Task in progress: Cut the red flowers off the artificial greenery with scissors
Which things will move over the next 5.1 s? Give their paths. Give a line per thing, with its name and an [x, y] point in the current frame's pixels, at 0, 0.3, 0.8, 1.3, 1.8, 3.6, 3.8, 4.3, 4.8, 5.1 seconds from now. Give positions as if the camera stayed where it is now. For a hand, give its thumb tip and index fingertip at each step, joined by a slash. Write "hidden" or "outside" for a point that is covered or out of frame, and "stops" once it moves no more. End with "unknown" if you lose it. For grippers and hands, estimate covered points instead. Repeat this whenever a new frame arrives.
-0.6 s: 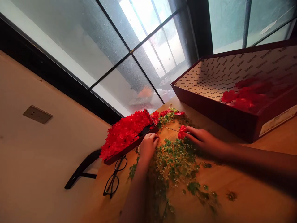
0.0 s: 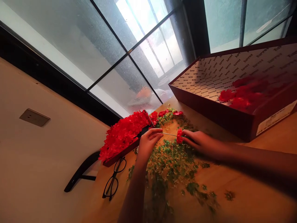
green-handled needle tool: [175, 136] [176, 136] [176, 138] hidden hidden [162, 45] [173, 119] [182, 126] [179, 136] [177, 135]
red fabric flower: [180, 136] [180, 136] [179, 138] [182, 145] [185, 145] hidden hidden hidden hidden hidden
left hand: [164, 135]/[163, 131] [166, 135]/[165, 131] [170, 138]/[171, 134] [180, 146]/[179, 145] [181, 147]/[181, 146] [142, 141]/[145, 141] [147, 140]/[149, 139] [167, 132]/[169, 128] [163, 137]/[160, 133] [163, 137]/[160, 133]
right hand: [181, 138]/[178, 140] [182, 139]/[179, 140] [182, 142]/[178, 140] [184, 147]/[183, 150] [185, 149]/[184, 150] [162, 76]/[173, 76] [174, 125]/[178, 123] [181, 127]/[186, 133] [178, 138]/[182, 140] [179, 138]/[183, 140]

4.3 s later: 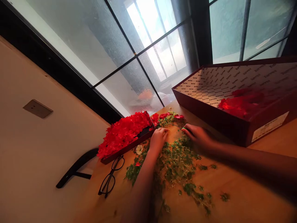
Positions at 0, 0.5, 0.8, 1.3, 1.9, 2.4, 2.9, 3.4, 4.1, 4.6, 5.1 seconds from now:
green-handled needle tool: [183, 129] [179, 138] [178, 137] [178, 140] [178, 144] [178, 142] [178, 142] [178, 143] [179, 143] [179, 142] [179, 132]
left hand: [168, 134]/[170, 131] [165, 138]/[162, 134] [165, 137]/[162, 134] [170, 142]/[171, 138] [172, 141]/[171, 134] [129, 139]/[126, 139] [122, 143]/[121, 142] [117, 137]/[116, 136] [120, 151]/[121, 151] [125, 140]/[126, 141] [168, 141]/[175, 137]
right hand: [183, 129]/[186, 136] [179, 140]/[182, 143] [179, 140]/[183, 143] [179, 142]/[183, 144] [180, 145]/[182, 146] [180, 144]/[181, 146] [180, 144]/[182, 147] [180, 145]/[183, 148] [181, 146]/[183, 149] [180, 143]/[184, 148] [178, 133]/[179, 141]

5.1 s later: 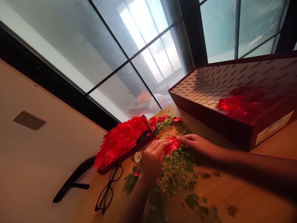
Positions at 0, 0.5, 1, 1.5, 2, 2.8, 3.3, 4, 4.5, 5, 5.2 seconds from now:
green-handled needle tool: [176, 138] [184, 135] [182, 139] [178, 143] [178, 143] [179, 144] [178, 148] [178, 151] [181, 150] stops
red fabric flower: [171, 145] [173, 141] [173, 144] [160, 139] [163, 139] [173, 144] [173, 148] [174, 151] [176, 150] [180, 154] [178, 151]
left hand: [166, 148]/[173, 143] [163, 147]/[169, 139] [168, 144]/[173, 141] [158, 139]/[155, 136] [161, 140]/[158, 140] [167, 143]/[167, 141] [172, 149]/[171, 148] [171, 151]/[170, 152] [172, 155]/[168, 146] [178, 159]/[175, 155] [175, 156]/[171, 148]
right hand: [176, 139]/[177, 147] [178, 140]/[180, 142] [177, 143]/[180, 148] [179, 144]/[182, 151] [179, 144]/[182, 151] [180, 148]/[177, 149] [180, 150]/[175, 152] [180, 155]/[178, 156] [179, 151]/[174, 153] [183, 159]/[181, 159] [180, 154]/[177, 156]

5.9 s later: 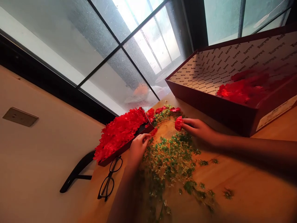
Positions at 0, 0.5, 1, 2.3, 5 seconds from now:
green-handled needle tool: [174, 122] [171, 129] [172, 135] [178, 141] hidden
red fabric flower: [179, 124] [177, 130] [176, 135] [174, 141] hidden
left hand: [151, 138]/[153, 137] [150, 135]/[150, 135] [156, 134]/[158, 132] [171, 144]/[171, 142] [157, 138]/[155, 132]
right hand: [178, 125]/[178, 130] [177, 132]/[176, 136] [178, 139]/[175, 139] [178, 145]/[177, 144] unknown

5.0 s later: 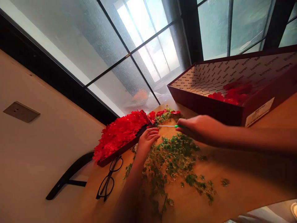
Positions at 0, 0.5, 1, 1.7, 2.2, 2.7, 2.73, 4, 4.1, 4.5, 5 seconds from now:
left hand: [160, 136]/[158, 131] [161, 136]/[157, 129] [172, 141]/[170, 134] [165, 136]/[165, 124] [122, 140]/[124, 137] [116, 133]/[116, 133] [116, 133]/[117, 133] [127, 128]/[128, 128] [125, 129]/[128, 127] [126, 132]/[129, 130] [144, 136]/[141, 134]

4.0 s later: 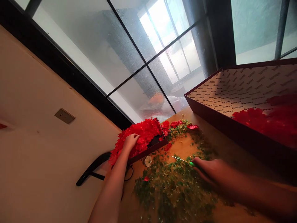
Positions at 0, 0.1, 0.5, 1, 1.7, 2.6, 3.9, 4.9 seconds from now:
green-handled needle tool: [191, 164] [190, 163] [191, 163] [192, 159] [193, 158] [199, 148] [193, 166] [195, 169]
red fabric flower: hidden hidden hidden [155, 150] [168, 160] [175, 159] [171, 166] [186, 169]
red fabric flower: hidden hidden hidden hidden hidden [191, 156] [199, 152] [199, 152]
left hand: [139, 136]/[140, 136] [138, 137]/[141, 135] [139, 141]/[142, 139] [154, 153]/[151, 150] [166, 161]/[164, 155] [175, 164]/[171, 162] [170, 164]/[170, 161] [178, 174]/[180, 169]
right hand: [195, 168]/[198, 173] [194, 168]/[198, 173] [194, 167]/[196, 172] [196, 164]/[197, 168] [195, 162]/[195, 166] [192, 155]/[196, 157] [197, 172]/[186, 165] [196, 175]/[185, 169]

